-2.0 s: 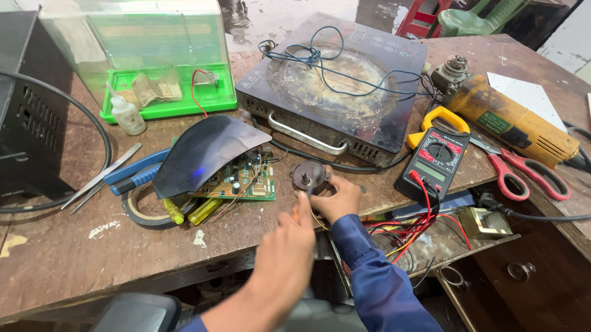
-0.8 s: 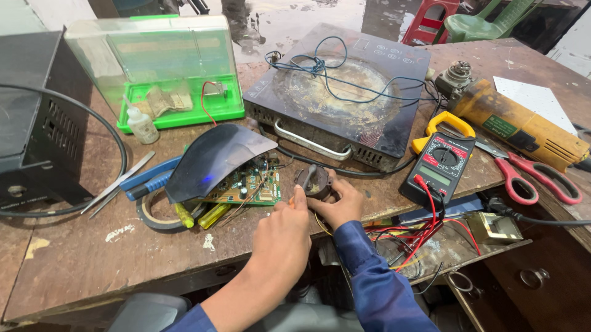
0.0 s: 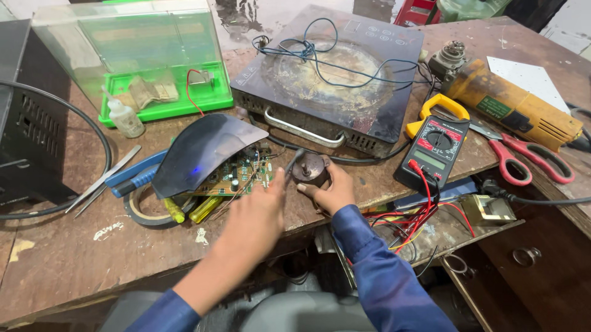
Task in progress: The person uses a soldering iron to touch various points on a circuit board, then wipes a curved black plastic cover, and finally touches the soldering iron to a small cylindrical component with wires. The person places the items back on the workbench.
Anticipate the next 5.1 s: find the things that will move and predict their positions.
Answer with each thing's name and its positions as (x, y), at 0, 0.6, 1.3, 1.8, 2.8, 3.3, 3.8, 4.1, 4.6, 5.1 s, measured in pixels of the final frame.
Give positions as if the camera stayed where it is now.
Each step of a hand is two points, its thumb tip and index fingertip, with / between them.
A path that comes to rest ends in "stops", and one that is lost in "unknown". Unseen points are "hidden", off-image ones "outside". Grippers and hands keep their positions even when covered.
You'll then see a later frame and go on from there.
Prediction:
orange-handled metal tool (soldering iron): (285, 172) (293, 190) (290, 184) (286, 179) (289, 172) (293, 173) (301, 176) (287, 185) (299, 173) (298, 171)
small cylindrical motor with yellow wires: (310, 169) (316, 168) (317, 165) (315, 165) (316, 168) (319, 166) (318, 166) (319, 167) (322, 169) (323, 164)
left hand: (279, 198)/(280, 170) (292, 221)/(285, 186) (291, 203)/(284, 181) (285, 195)/(282, 177) (286, 196)/(284, 168) (286, 200)/(284, 169) (291, 214)/(296, 175) (285, 208)/(284, 175) (294, 208)/(294, 172) (293, 201)/(290, 169)
right hand: (299, 187)/(310, 164) (307, 182)/(319, 165) (308, 180)/(321, 167) (307, 176)/(324, 165) (310, 179)/(321, 168) (312, 181)/(321, 174) (312, 180)/(323, 174) (312, 178)/(323, 170) (319, 184)/(332, 169) (320, 177)/(329, 160)

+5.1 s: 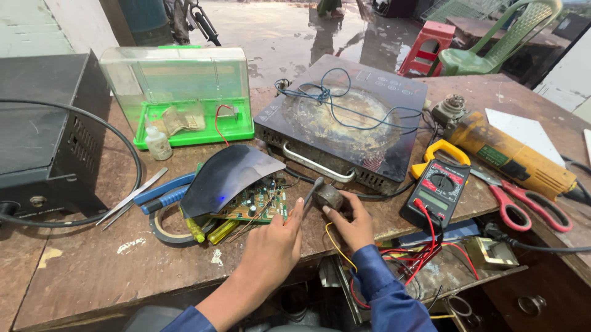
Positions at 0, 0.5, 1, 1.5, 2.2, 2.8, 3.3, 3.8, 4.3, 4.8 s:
orange-handled metal tool (soldering iron): (306, 203) (308, 200) (308, 201) (305, 201) (308, 205) (285, 189) (316, 210) (304, 205) (313, 210) (306, 207)
left hand: (299, 231)/(298, 200) (301, 232)/(302, 201) (300, 232)/(302, 200) (297, 227)/(298, 198) (301, 232)/(302, 203) (283, 212)/(280, 187) (307, 241)/(312, 207) (302, 237)/(303, 205) (297, 236)/(303, 204) (289, 234)/(296, 204)
right hand: (326, 210)/(335, 194) (324, 210)/(329, 192) (325, 217)/(327, 199) (332, 216)/(332, 197) (340, 209)/(346, 186) (338, 213)/(342, 183) (328, 212)/(337, 195) (322, 214)/(331, 194) (323, 214)/(329, 195) (323, 213)/(337, 193)

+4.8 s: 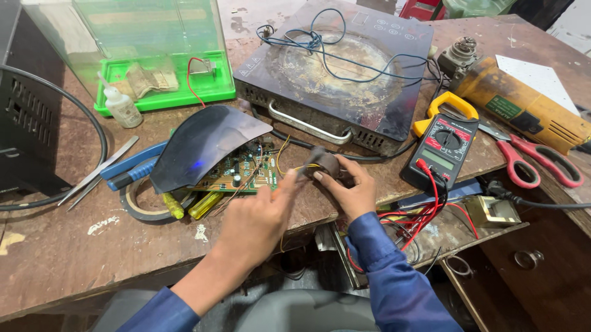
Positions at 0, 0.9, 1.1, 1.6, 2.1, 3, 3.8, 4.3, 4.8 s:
orange-handled metal tool (soldering iron): (299, 172) (309, 176) (304, 172) (313, 181) (321, 194) (325, 186) (298, 166) stops
left hand: (283, 200)/(289, 169) (291, 202)/(297, 172) (286, 202)/(295, 170) (288, 212)/(306, 178) (306, 250)/(311, 193) (312, 237)/(315, 184) (290, 188)/(289, 166) (295, 196)/(294, 172) (285, 192)/(287, 170)
right hand: (318, 176)/(333, 155) (322, 181)/(332, 161) (320, 180)/(331, 160) (323, 180)/(335, 164) (318, 177)/(333, 169) (317, 171)/(330, 174) (315, 180)/(329, 164) stops

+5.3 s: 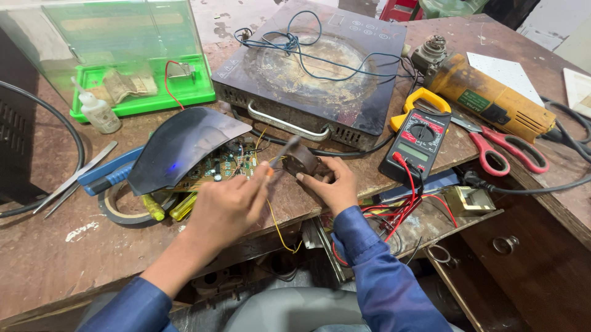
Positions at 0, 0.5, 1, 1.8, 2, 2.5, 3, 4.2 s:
orange-handled metal tool (soldering iron): (274, 161) (287, 175) (279, 170) (276, 165) (269, 164) (286, 169) (297, 177) (280, 166)
small cylindrical motor with yellow wires: (300, 160) (301, 162) (300, 163) (303, 164) (303, 164) (305, 167) stops
left hand: (267, 190)/(269, 167) (271, 196)/(275, 174) (272, 197)/(273, 172) (268, 193)/(269, 170) (268, 191)/(266, 168) (273, 199)/(275, 173) (285, 208)/(287, 181) (276, 195)/(274, 172)
right hand: (301, 177)/(313, 160) (300, 178)/(311, 162) (298, 178)/(311, 166) (297, 183)/(320, 178) (297, 182)/(320, 177) (299, 182)/(317, 175) (306, 175)/(319, 164) (303, 174)/(317, 161)

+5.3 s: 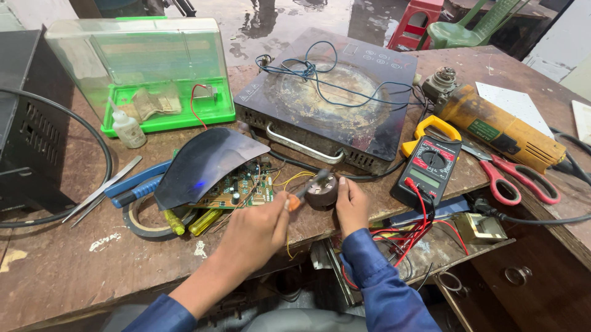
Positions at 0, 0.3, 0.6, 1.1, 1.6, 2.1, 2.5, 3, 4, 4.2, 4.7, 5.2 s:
orange-handled metal tool (soldering iron): (301, 194) (295, 191) (290, 192) (298, 192) (303, 198) (304, 191) (301, 195) (310, 209) (302, 196) (281, 177) (294, 185) (295, 187)
left hand: (284, 208)/(285, 198) (281, 206)/(284, 200) (280, 203)/(285, 201) (283, 206)/(287, 202) (288, 214)/(289, 213) (290, 212)/(289, 192) (295, 215)/(285, 207) (295, 228)/(292, 208) (282, 211)/(281, 193) (271, 194)/(267, 179) (281, 203)/(277, 186) (283, 203)/(278, 191)
right hand: (342, 179)/(336, 176) (319, 193)/(334, 170) (316, 192)/(338, 169) (315, 191)/(335, 169) (315, 191)/(332, 169) (309, 199)/(336, 168) (312, 203)/(349, 166) (308, 193)/(337, 176) (314, 190)/(341, 177) (315, 193)/(339, 178) (309, 206)/(331, 172) (314, 197)/(336, 165)

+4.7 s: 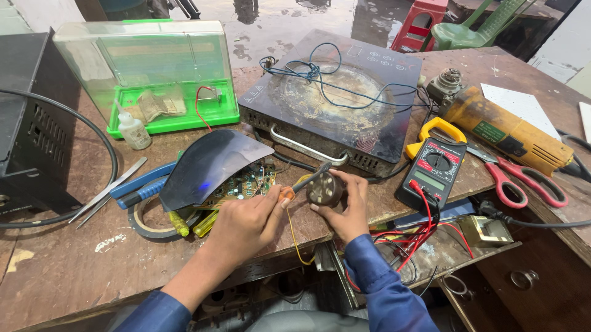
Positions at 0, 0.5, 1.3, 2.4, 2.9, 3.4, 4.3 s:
orange-handled metal tool (soldering iron): (297, 186) (299, 189) (307, 203) (304, 193) (303, 195) (299, 192) (290, 188)
left hand: (284, 204)/(280, 187) (286, 205)/(282, 192) (291, 223)/(297, 201) (293, 213)/(293, 193) (289, 207)/(291, 197) (287, 205)/(288, 194) (287, 203)/(286, 193)
right hand: (312, 208)/(334, 174) (318, 198)/(339, 167) (319, 193)/(340, 167) (325, 198)/(340, 178) stops

